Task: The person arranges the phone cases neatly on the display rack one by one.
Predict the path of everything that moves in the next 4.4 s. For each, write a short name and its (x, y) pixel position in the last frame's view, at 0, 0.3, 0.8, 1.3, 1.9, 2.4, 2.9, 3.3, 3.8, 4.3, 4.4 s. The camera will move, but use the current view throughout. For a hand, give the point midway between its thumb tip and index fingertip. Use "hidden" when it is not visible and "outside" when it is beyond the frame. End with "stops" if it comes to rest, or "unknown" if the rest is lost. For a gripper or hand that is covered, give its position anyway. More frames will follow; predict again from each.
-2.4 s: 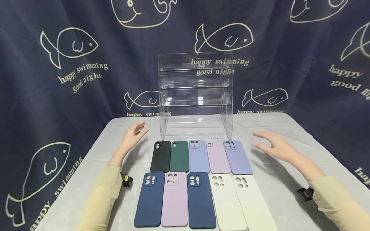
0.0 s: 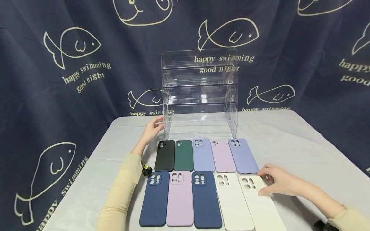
white phone case: (261, 203) (261, 202) (263, 193) (259, 170) (255, 142) (253, 124) (251, 104) (248, 87) (244, 73) (237, 55) (236, 53)
right hand: (261, 186) (263, 188) (264, 171) (265, 149) (266, 124) (268, 106) (267, 88) (265, 70) (260, 55) (252, 38) (252, 35)

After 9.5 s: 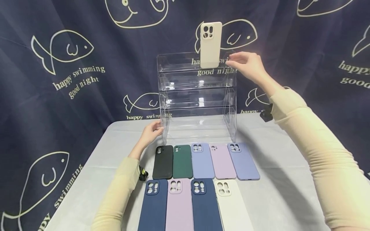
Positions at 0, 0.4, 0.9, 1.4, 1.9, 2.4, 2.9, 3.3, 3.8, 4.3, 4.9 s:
right hand: (232, 58) (238, 69) (242, 92) (245, 111) (239, 133) (238, 154) (233, 174) (233, 183) (235, 186) (238, 192) (242, 189)

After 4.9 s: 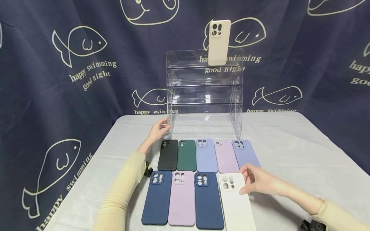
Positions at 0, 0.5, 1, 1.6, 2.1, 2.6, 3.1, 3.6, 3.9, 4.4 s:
white phone case: (236, 202) (240, 178) (241, 146) (235, 114) (225, 88) (212, 68) (206, 56) (197, 48) (194, 42) (192, 38)
right hand: (244, 184) (249, 157) (255, 129) (250, 95) (239, 71) (227, 51) (221, 37) (210, 30) (208, 25) (205, 22)

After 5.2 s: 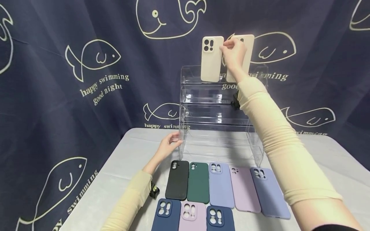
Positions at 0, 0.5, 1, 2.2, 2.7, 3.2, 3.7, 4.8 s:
right hand: (227, 43) (225, 49) (236, 48) (263, 63) (271, 77) (269, 105) (263, 127) (239, 171)

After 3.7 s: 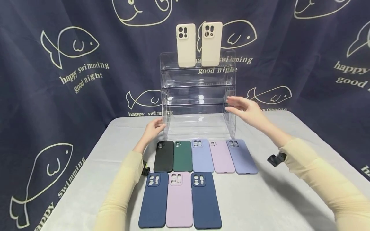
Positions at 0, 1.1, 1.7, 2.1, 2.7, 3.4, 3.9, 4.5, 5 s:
navy blue phone case: (206, 200) (206, 200) (206, 200) (206, 200) (206, 200) (206, 202) (207, 201) (205, 192) (207, 185)
right hand: (232, 103) (214, 142) (208, 163) (209, 174) (211, 178) (213, 184) (215, 183) (212, 167) (214, 161)

